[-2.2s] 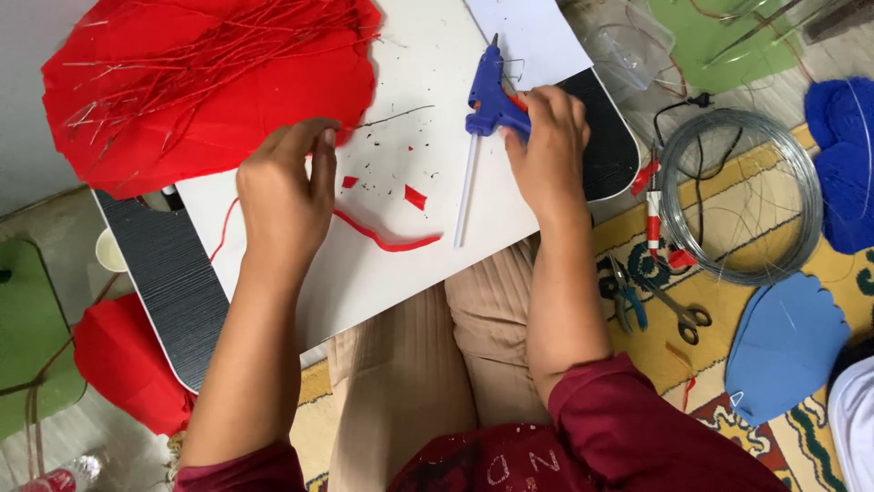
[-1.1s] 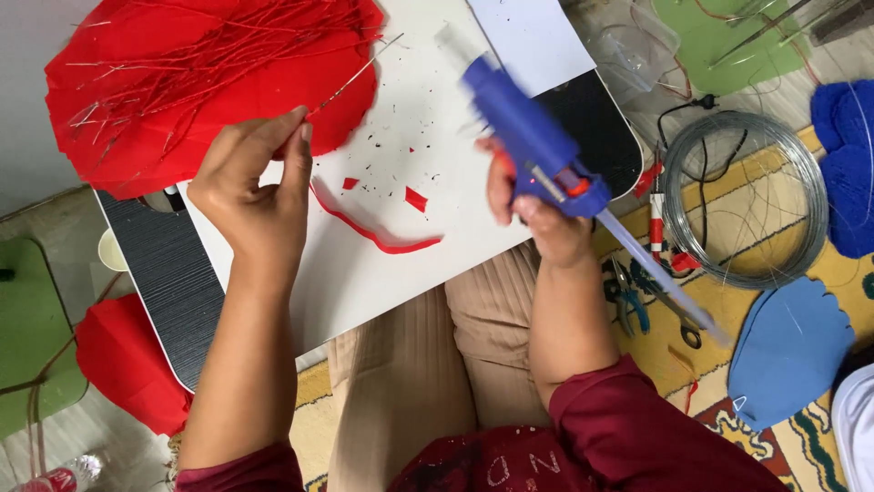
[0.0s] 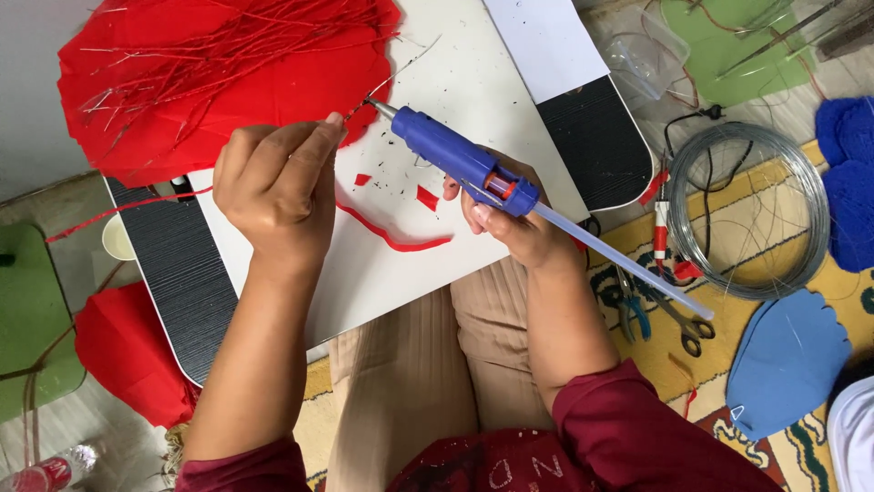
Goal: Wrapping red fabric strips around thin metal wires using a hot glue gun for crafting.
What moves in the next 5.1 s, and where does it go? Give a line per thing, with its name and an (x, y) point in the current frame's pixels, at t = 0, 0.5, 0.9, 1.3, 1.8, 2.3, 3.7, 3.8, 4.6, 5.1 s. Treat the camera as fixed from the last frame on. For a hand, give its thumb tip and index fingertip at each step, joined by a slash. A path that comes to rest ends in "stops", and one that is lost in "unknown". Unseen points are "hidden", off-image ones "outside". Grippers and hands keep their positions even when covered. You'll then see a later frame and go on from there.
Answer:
blue hot glue gun: (455, 156) (459, 158) (465, 156) (526, 99) stops
thin wire wrapped in red fabric: (347, 116) (352, 118) (353, 120) (352, 129) (320, 118) (365, 136) (421, 168) (423, 169) (428, 175) (427, 186)
small red fabric scrap: (427, 198) (427, 198) (427, 198) (427, 198) (427, 198) (424, 195) (448, 169) stops
left hand: (333, 117)/(333, 122) (340, 119)/(337, 125) (340, 120)/(344, 133) (329, 140)/(338, 133) (321, 129)/(320, 122) (363, 138)/(362, 141) (417, 179)/(409, 170) (418, 182)/(411, 173) (424, 188)/(420, 184) (420, 198)/(416, 190)
right hand: (478, 206)/(458, 191) (477, 211)/(459, 183) (470, 201)/(460, 175) (527, 141)/(548, 98) (449, 189)/(452, 184) (429, 196)/(425, 187) (447, 164)/(484, 156) (443, 167)/(478, 156) (447, 154)/(441, 161) (439, 156)/(440, 176)

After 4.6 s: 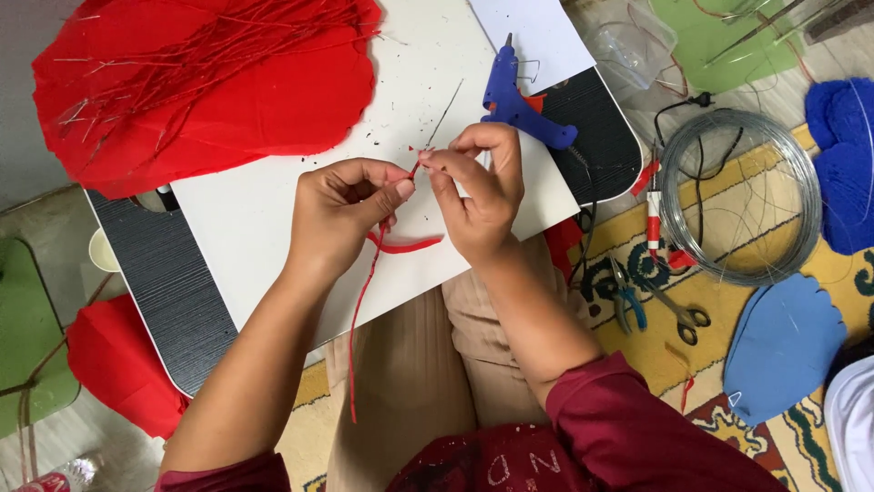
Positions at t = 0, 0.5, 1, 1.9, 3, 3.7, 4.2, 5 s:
blue hot glue gun: (508, 94) (508, 94) (508, 94) (508, 94) (508, 94) (506, 96) (532, 75) (436, 143)
thin wire wrapped in red fabric: (412, 174) (412, 185) (409, 180) (383, 166) (377, 162) (322, 138) (308, 131) (293, 127)
small red fabric scrap: (423, 160) (426, 166) (428, 170) (409, 162) (406, 169) (364, 139) (351, 129) (334, 120)
left hand: (410, 187)/(405, 183) (406, 197)/(402, 189) (402, 190)/(403, 189) (396, 178)/(382, 171) (389, 167)/(376, 168) (341, 147)/(316, 151) (327, 139)/(319, 137) (322, 125)/(304, 119)
right hand: (431, 152)/(424, 160) (422, 154)/(424, 174) (445, 162)/(450, 102) (419, 185)/(412, 200) (412, 172)/(405, 175) (527, 137)/(531, 82) (537, 125)/(550, 79) (436, 183)/(434, 202)

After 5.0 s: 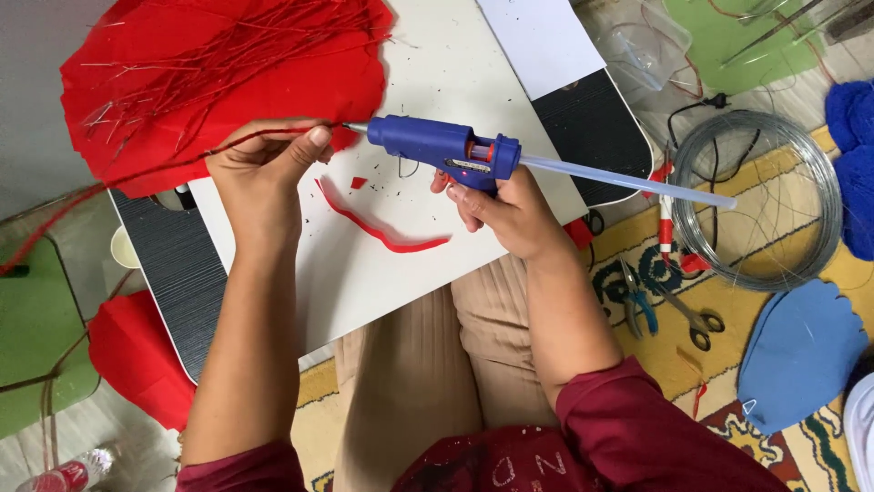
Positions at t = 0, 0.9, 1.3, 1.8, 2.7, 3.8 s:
blue hot glue gun: (437, 145) (446, 142) (449, 143) (448, 142) (450, 140) (508, 97)
thin wire wrapped in red fabric: (303, 130) (308, 130) (309, 131) (307, 131) (308, 130) (324, 145)
small red fabric scrap: (341, 123) (346, 118) (345, 118) (345, 116) (345, 116) (373, 146)
left hand: (330, 127)/(313, 122) (336, 128)/(319, 123) (336, 128)/(318, 122) (337, 126)/(320, 122) (336, 126)/(317, 123) (351, 155)/(341, 155)
right hand: (441, 184)/(439, 202) (452, 180)/(444, 188) (456, 182)/(444, 178) (458, 179)/(444, 178) (461, 180)/(453, 177) (531, 146)/(533, 97)

